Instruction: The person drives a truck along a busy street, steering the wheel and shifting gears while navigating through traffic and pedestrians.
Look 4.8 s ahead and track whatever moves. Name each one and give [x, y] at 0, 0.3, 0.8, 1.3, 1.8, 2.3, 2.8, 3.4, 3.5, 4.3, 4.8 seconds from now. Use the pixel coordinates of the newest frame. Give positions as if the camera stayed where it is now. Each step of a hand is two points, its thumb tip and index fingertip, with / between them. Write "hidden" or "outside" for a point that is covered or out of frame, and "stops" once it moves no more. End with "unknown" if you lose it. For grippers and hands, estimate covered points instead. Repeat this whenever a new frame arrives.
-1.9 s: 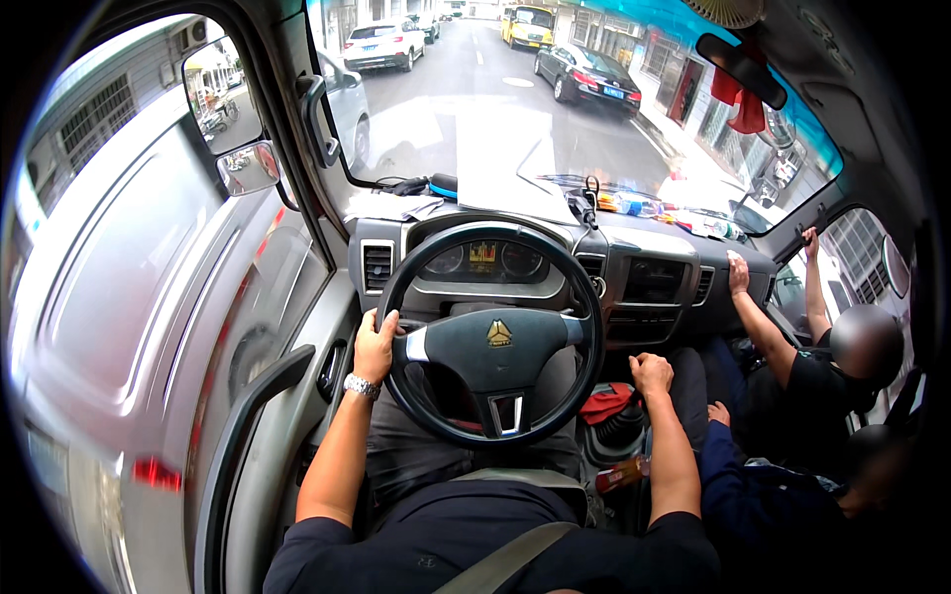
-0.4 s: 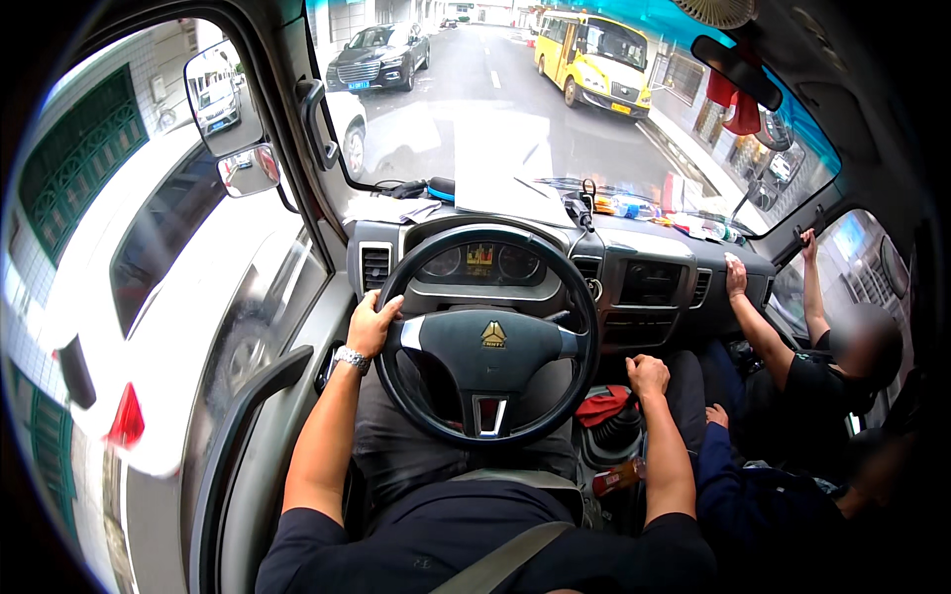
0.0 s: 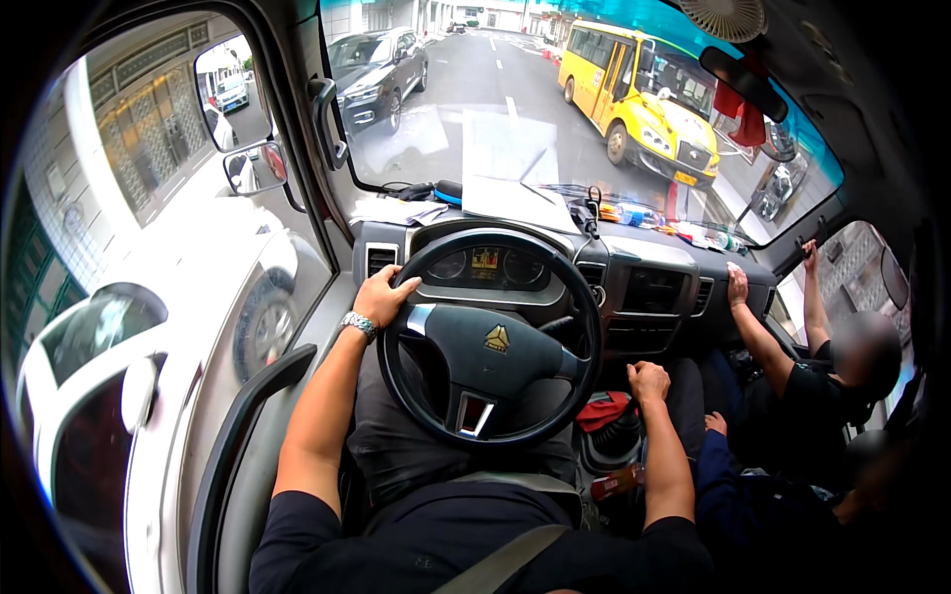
black gear shift lever: [630, 407] [629, 408] [632, 406] [631, 406] [629, 422] [627, 418] [627, 415] [638, 414] [640, 414] [656, 411] [656, 411]
left hand: [416, 279]/[403, 274] [416, 278]/[402, 274] [405, 294]/[398, 294] [397, 328]/[394, 331] [397, 331]/[394, 339] [392, 330]/[390, 334] [399, 314]/[383, 300] [407, 292]/[393, 278] [408, 291]/[394, 275] [418, 412]/[373, 376] [430, 430]/[382, 391]
right hand: [629, 364]/[635, 368] [629, 366]/[635, 369] [630, 367]/[636, 371] [627, 399]/[637, 393] [627, 403]/[637, 403] [630, 405]/[634, 405] [616, 403]/[634, 402] [574, 270]/[578, 263] [566, 268]/[570, 259] [580, 298]/[574, 303] [588, 320]/[582, 325]

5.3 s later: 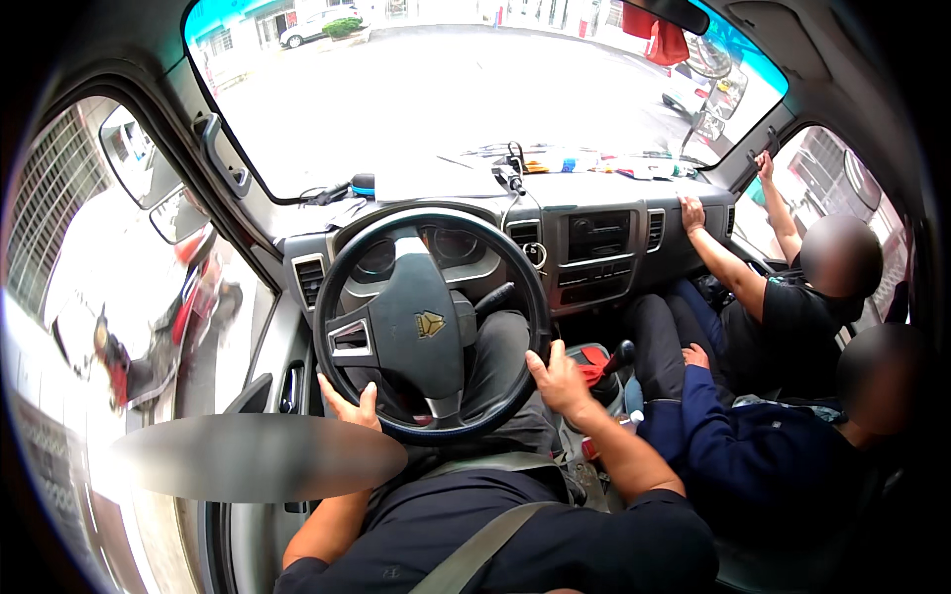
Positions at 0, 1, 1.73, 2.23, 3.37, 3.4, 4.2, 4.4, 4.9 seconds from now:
black steering wheel: [432, 324] [425, 332] [396, 307] [405, 318] [407, 314] [409, 315] [411, 318] [411, 316] [402, 314]
black gear shift lever: [618, 359] hidden [577, 396] [585, 392] [598, 378] stops
left hand: [367, 390]/[321, 375] [377, 245]/[369, 233] [524, 356]/[501, 338] [361, 380]/[370, 346] [353, 266]/[350, 237] [354, 262]/[351, 233] [382, 220]/[376, 217] [383, 219]/[377, 216] [333, 279]/[322, 252]
right hand: [526, 359]/[547, 349] [516, 260]/[505, 266] [562, 378]/[570, 368] [562, 369]/[570, 366] [489, 275]/[508, 262] [491, 279]/[511, 265] [492, 339]/[521, 325] [493, 338]/[523, 325] [481, 361]/[512, 344]

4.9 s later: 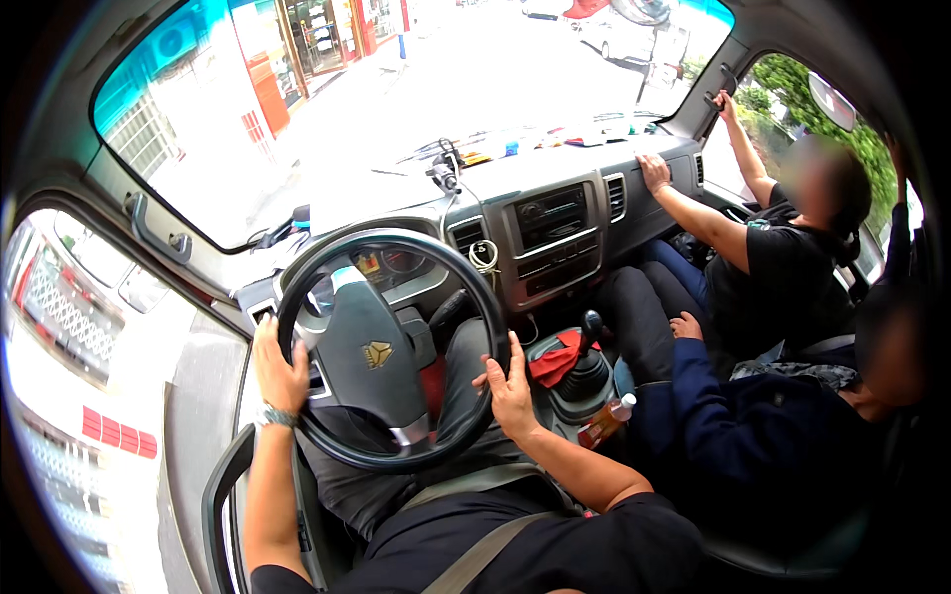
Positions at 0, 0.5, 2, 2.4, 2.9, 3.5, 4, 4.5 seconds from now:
black gear shift lever: [590, 331] [590, 331] [590, 331] [590, 331] [590, 331] [572, 343] stops
left hand: [298, 344]/[274, 317] [536, 440]/[546, 400] [354, 446]/[352, 439] [299, 399]/[298, 389] [286, 351]/[301, 343] [300, 337]/[281, 327] [299, 324]/[284, 320] [307, 293]/[293, 297]
right hand: [490, 363]/[508, 334] [552, 332]/[527, 331] [509, 348]/[506, 343] [506, 342]/[495, 349] [508, 341]/[501, 341] [558, 313]/[565, 301] stops

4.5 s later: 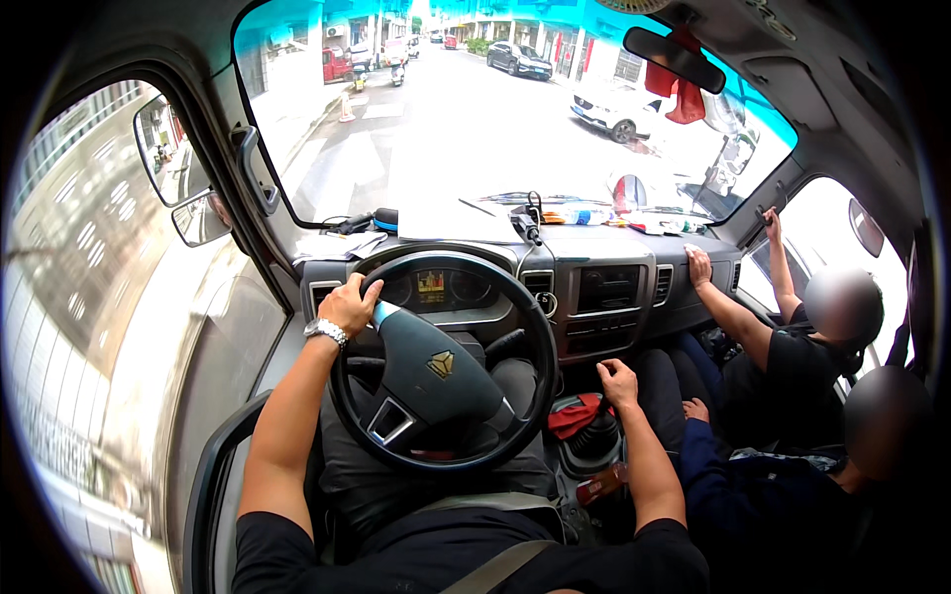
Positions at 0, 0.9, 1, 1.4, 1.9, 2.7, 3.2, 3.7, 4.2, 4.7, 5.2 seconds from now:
left hand: [380, 283]/[362, 283] [389, 276]/[376, 277] [380, 279]/[370, 281] [360, 302]/[356, 300] [341, 370]/[334, 365] [354, 411]/[341, 402] [344, 405]/[332, 396] [337, 354]/[333, 348] [344, 380]/[340, 375] [346, 395]/[342, 388] [378, 439]/[350, 424]
right hand: [599, 364]/[603, 363] [604, 366]/[609, 362] [602, 368]/[610, 359] [565, 388]/[561, 375] [545, 395]/[545, 384] [542, 393]/[542, 384] [541, 385]/[538, 381] [547, 362]/[539, 367] [542, 334]/[534, 342] [539, 331]/[533, 337] [547, 367]/[541, 371]

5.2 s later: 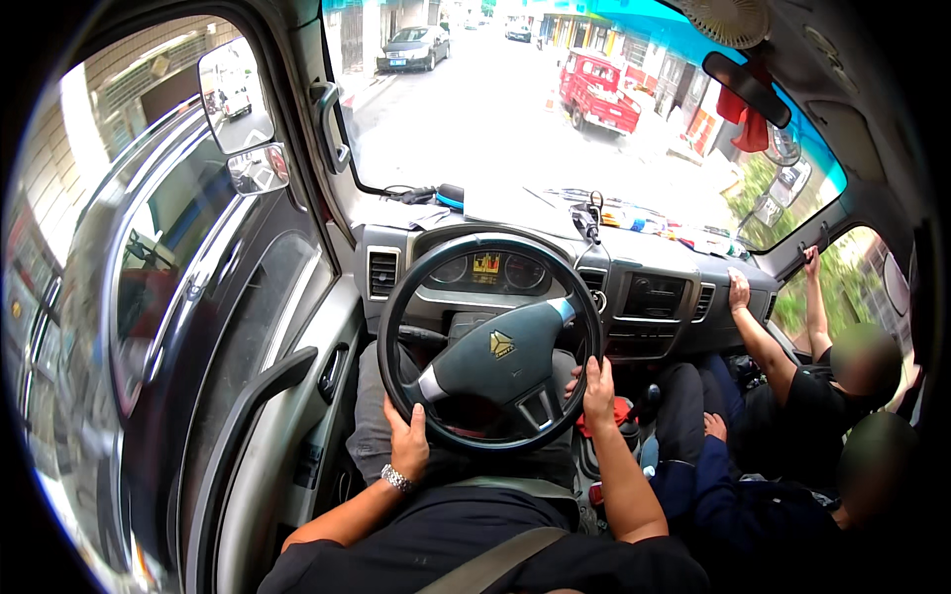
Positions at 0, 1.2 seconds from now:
left hand: [417, 406]/[390, 387] [424, 265]/[403, 254]
right hand: [594, 358]/[586, 360] [584, 330]/[585, 327]

